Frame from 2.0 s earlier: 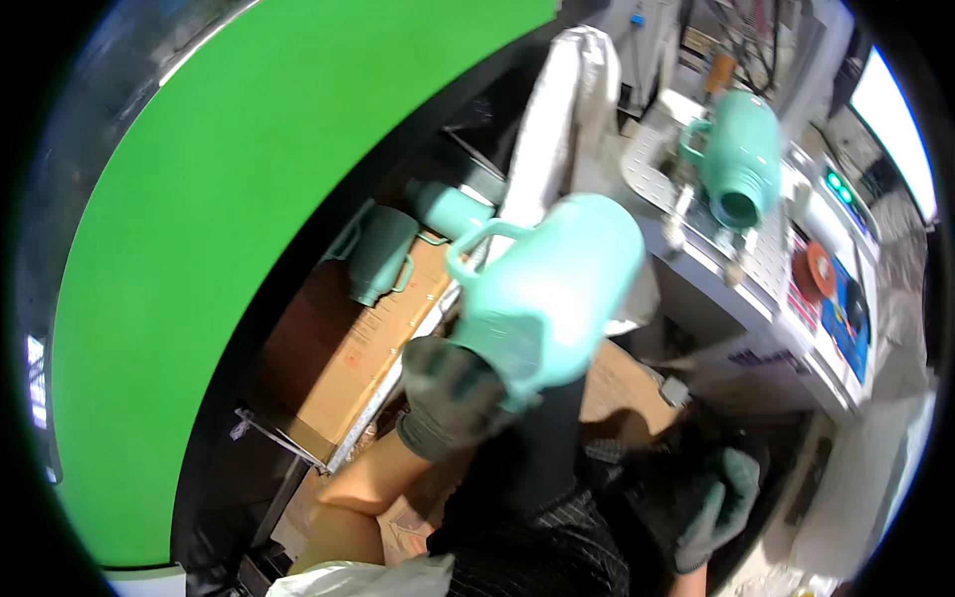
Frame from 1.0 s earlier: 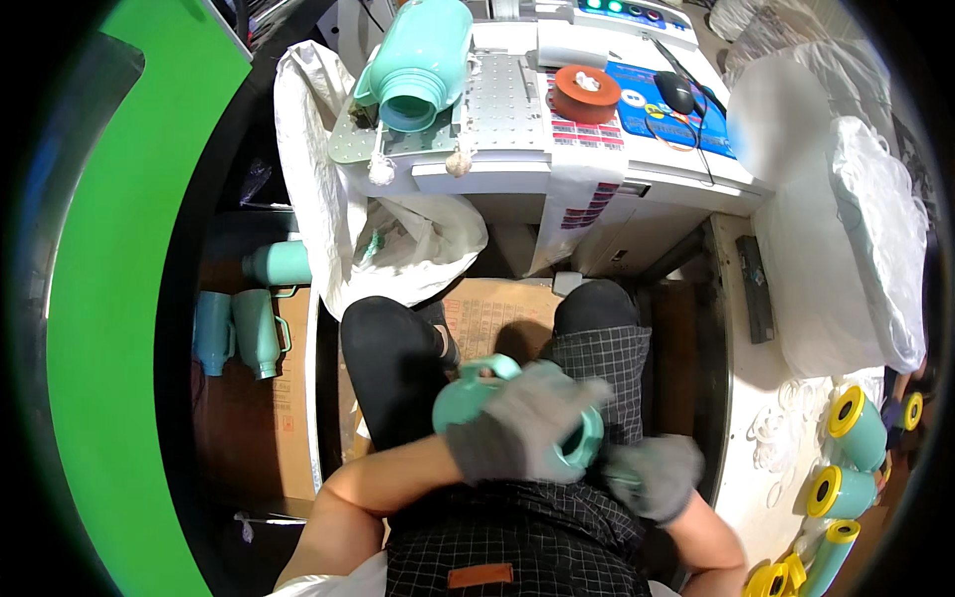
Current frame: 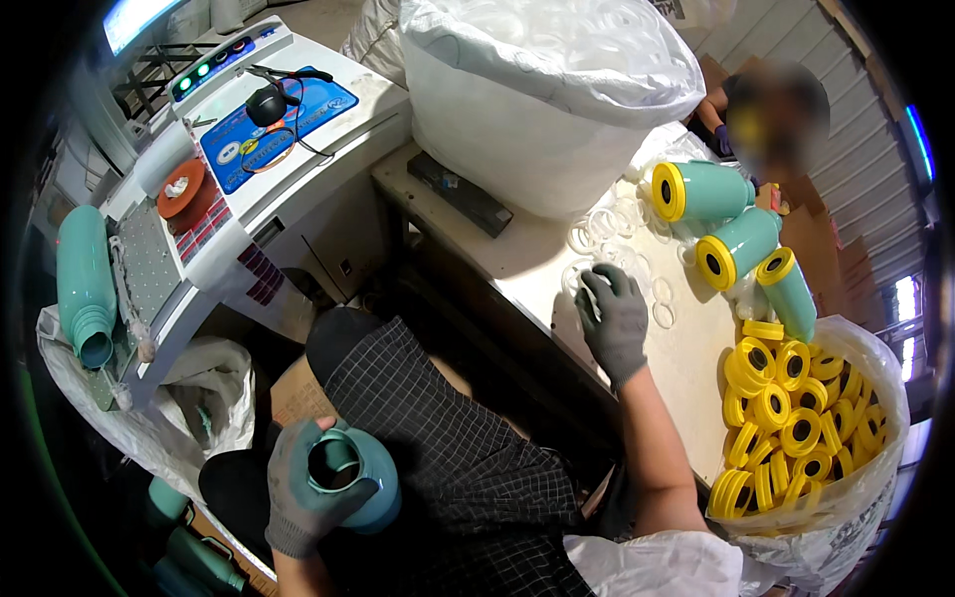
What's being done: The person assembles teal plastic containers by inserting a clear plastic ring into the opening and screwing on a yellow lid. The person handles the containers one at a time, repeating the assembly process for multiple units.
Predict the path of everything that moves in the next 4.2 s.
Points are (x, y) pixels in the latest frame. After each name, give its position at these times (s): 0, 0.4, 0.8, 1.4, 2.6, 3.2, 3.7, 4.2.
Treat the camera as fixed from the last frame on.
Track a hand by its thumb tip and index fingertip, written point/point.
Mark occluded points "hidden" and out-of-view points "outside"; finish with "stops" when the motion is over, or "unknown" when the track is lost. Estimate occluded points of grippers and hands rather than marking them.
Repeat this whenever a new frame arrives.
teal plastic container with handle: (355, 478) (346, 473) (315, 503) (313, 498) (431, 321) (425, 347) (428, 356) (417, 370)
clear plastic ring: (594, 281) (541, 262) (328, 485) hidden hidden hidden hidden hidden
left hand: (361, 484)/(328, 426) (378, 472)/(301, 399) (363, 497)/(323, 483) (318, 491)/(302, 462) (252, 312)/(229, 313) (261, 317)/(243, 307) (323, 376)/(328, 370) (340, 369)/(337, 360)
right hand: (585, 294)/(587, 277) (533, 292)/(535, 279) (356, 515)/(325, 482) (349, 521)/(332, 495) (526, 392)/(532, 323) (487, 434)/(525, 349) (485, 446)/(523, 367) (473, 453)/(505, 371)

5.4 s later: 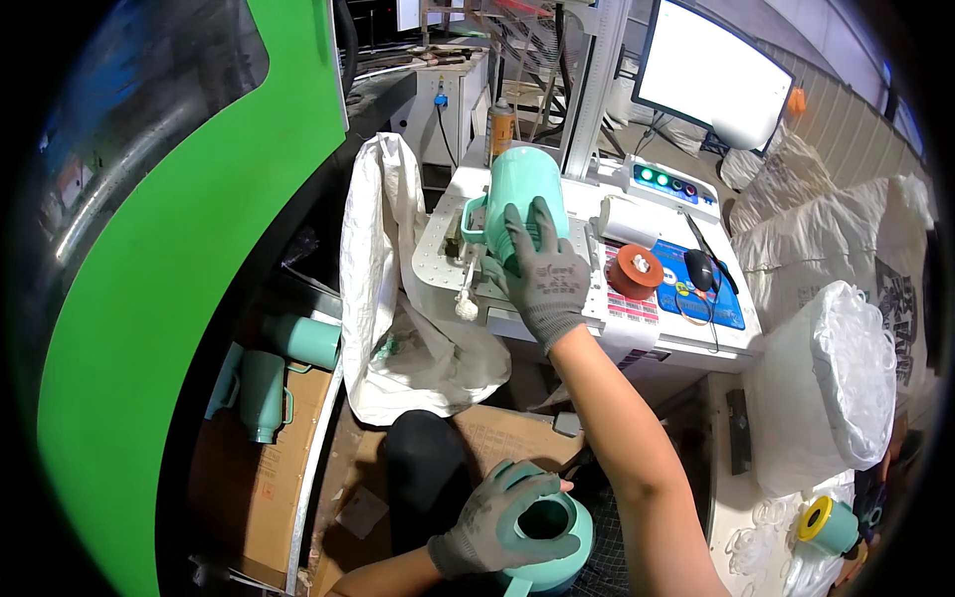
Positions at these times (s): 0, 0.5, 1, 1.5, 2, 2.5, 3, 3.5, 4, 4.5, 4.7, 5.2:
teal plastic container with handle: (546, 540) (581, 540) (603, 556) (589, 539) (592, 553) (526, 480) (580, 476) (593, 473) (660, 501) (700, 553) (712, 532) (838, 529)
yellow screw lid: hidden hidden hidden hidden (737, 566) (643, 517) (683, 470) (706, 477) (718, 502) (685, 584) (726, 563) (800, 542)
left hand: (567, 544)/(566, 484) (539, 542)/(536, 480) (538, 499)/(540, 446) (540, 487)/(553, 436) (545, 500)/(557, 453) (435, 406)/(435, 380) (474, 457)/(486, 445) (462, 460)/(473, 436) (557, 476)/(547, 417) (583, 504)/(608, 457) (621, 497)/(621, 448) (550, 477)/(535, 440)
right hand: (493, 267)/(511, 211) (489, 299)/(504, 251) (738, 592)/(748, 592) outside (748, 578)/(760, 577) (637, 521)/(656, 508) (659, 507)/(697, 461) (699, 514)/(714, 470) (718, 521)/(720, 495) (772, 558)/(759, 510) (738, 574)/(723, 530) (716, 431)/(722, 414)

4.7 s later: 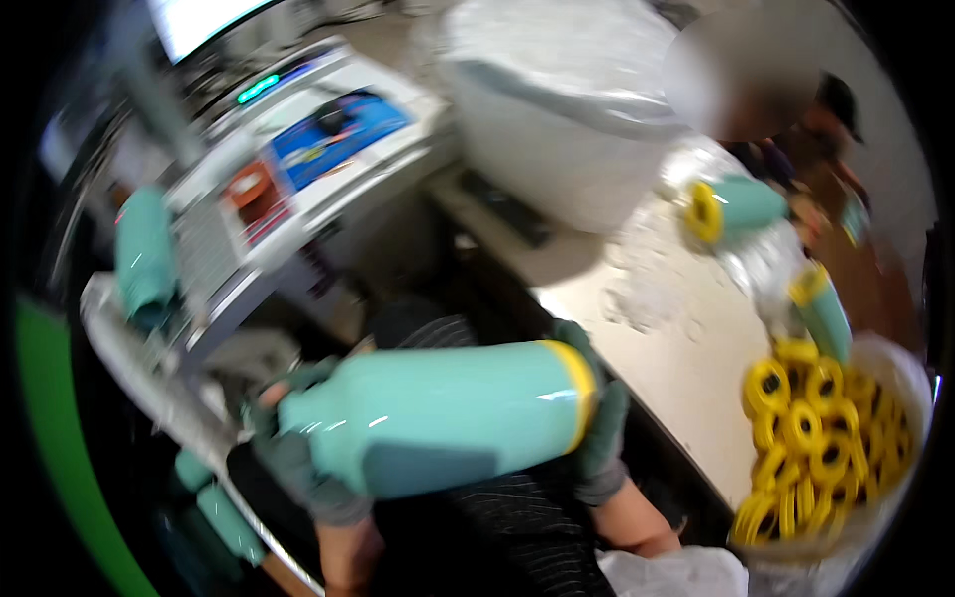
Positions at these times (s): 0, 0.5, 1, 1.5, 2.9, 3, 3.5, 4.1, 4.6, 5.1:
teal plastic container with handle: (433, 418) (749, 237) hidden hidden hidden hidden hidden hidden hidden hidden
teal plastic container with handle: (194, 469) (194, 469) (194, 469) (199, 467) (419, 481) (408, 482) (346, 528) (375, 484) (392, 462) (370, 472)
yellow screw lid: (573, 394) (702, 281) hidden hidden hidden hidden hidden hidden hidden hidden
clear plastic ring: hidden hidden hidden hidden hidden hidden hidden (707, 322) (541, 324) (363, 432)
left hand: (301, 440)/(294, 380) (320, 429)/(273, 415) (218, 467)/(209, 482) (210, 479)/(188, 464) (523, 482)/(505, 396) (515, 485)/(493, 399) (409, 548)/(353, 486) (390, 516)/(362, 436) (423, 478)/(336, 385) (399, 494)/(368, 462)
right hand: (626, 382)/(572, 331) (468, 241)/(471, 216) (468, 254)/(475, 228) (418, 362)/(404, 330) (530, 474)/(518, 452) (518, 473)/(502, 453) (329, 390)/(319, 325) (689, 341)/(693, 334) (563, 349)/(561, 340) (389, 494)/(374, 458)

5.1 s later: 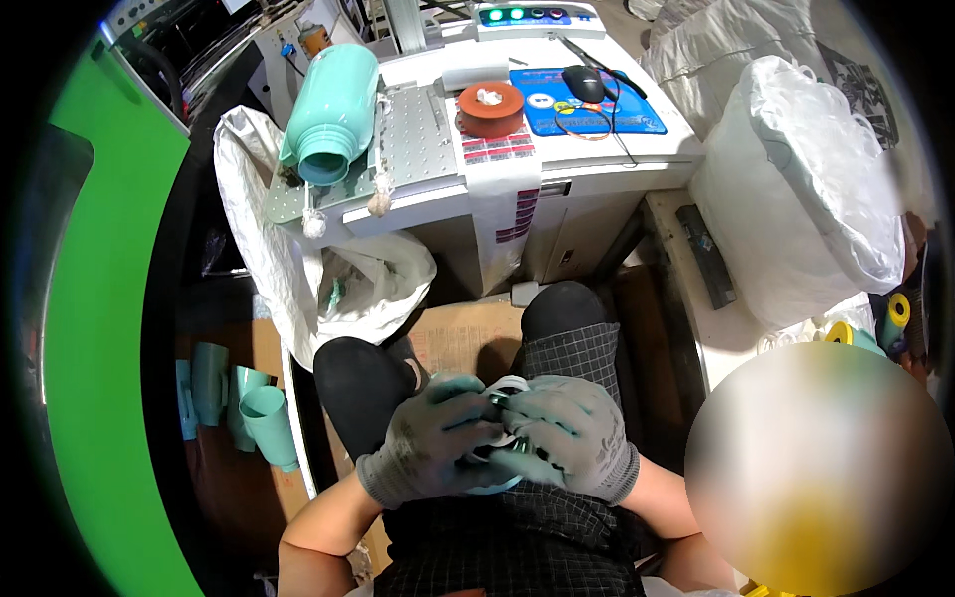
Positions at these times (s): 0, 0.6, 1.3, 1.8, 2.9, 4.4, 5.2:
teal plastic container with handle: (333, 110) (333, 110) (333, 110) (333, 110) (333, 110) (331, 399) (461, 442)
teal plastic container with handle: (500, 440) (495, 442) (509, 448) (599, 429) (625, 372) (469, 124) (363, 91)
white strip of red stickers: (504, 201) (504, 201) (504, 201) (504, 201) (511, 220) hidden hidden
left hand: (504, 469)/(495, 427) (498, 432)/(496, 402) (529, 427)/(532, 405) (530, 400)/(527, 332) (507, 291)/(499, 280) (362, 434)/(274, 377) (480, 434)/(458, 364)
right hand: (503, 467)/(512, 429) (489, 474)/(493, 439) (509, 487)/(537, 473) (695, 457)/(664, 439) (614, 472)/(689, 419) (520, 231)/(543, 125) (333, 156)/(318, 123)

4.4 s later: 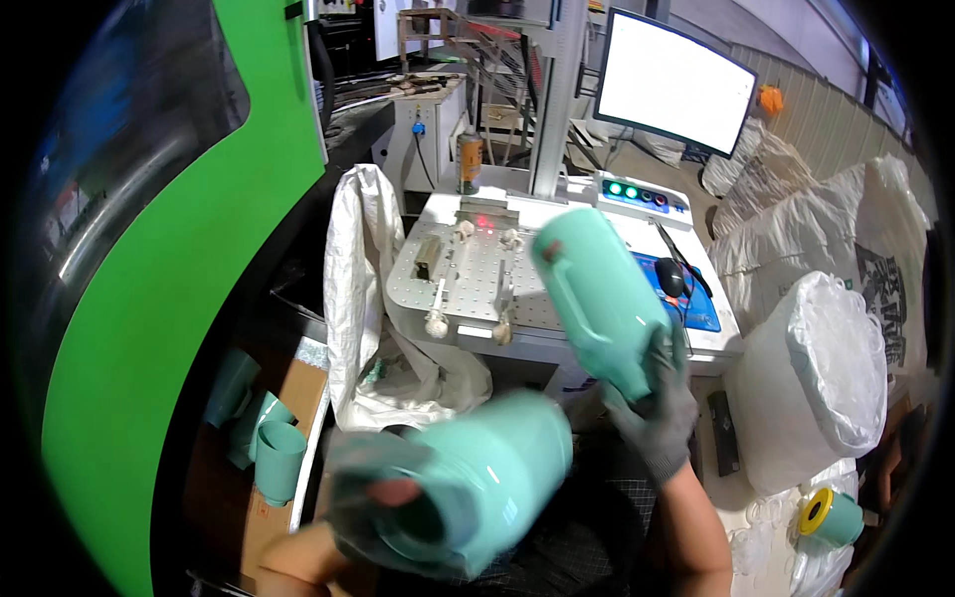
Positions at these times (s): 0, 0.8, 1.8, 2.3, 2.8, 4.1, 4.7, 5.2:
teal plastic container with handle: (477, 481) (521, 535) (550, 545) (507, 481) (546, 507) (663, 514) hidden hidden
teal plastic container with handle: (601, 301) (504, 222) (495, 231) stops
yellow screw lid: hidden hidden hidden (673, 525) (705, 481) (713, 522) outside hidden
small red sticker: hidden hidden hidden (472, 472) (537, 504) hidden hidden hidden
left hand: (477, 512)/(447, 452) (536, 535)/(533, 479) (505, 487)/(521, 445) (410, 418)/(414, 401) (450, 485)/(452, 462) (534, 487)/(536, 453) (589, 527)/(606, 488) (366, 461)/(340, 448)
right hand: (614, 393)/(662, 327) (467, 271)/(463, 234) outside (649, 511)/(662, 503) (686, 499)/(694, 476) (701, 539)/(682, 529) unknown

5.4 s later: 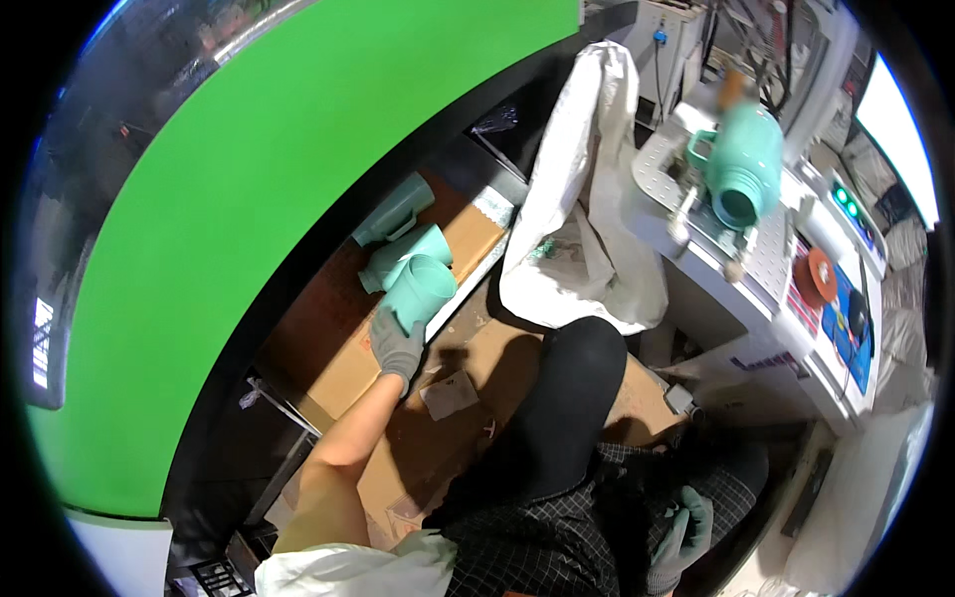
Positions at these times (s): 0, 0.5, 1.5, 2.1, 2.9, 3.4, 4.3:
teal plastic container with handle: (418, 293) (488, 245) (667, 532) (655, 516) (684, 540) (667, 533) (651, 541)
teal plastic scrap piece: hidden hidden (651, 537) (655, 516) (690, 536) (697, 475) (693, 369)
left hand: (413, 322)/(390, 306) (460, 330)/(460, 304) (626, 550)/(694, 522) (628, 532)/(691, 508) (653, 558)/(740, 514) (634, 584)/(699, 559) (606, 565)/(673, 529)
right hand: (682, 510)/(678, 493) (672, 452)/(683, 421) outside outside outside (627, 569)/(639, 552) (672, 359)/(686, 345)

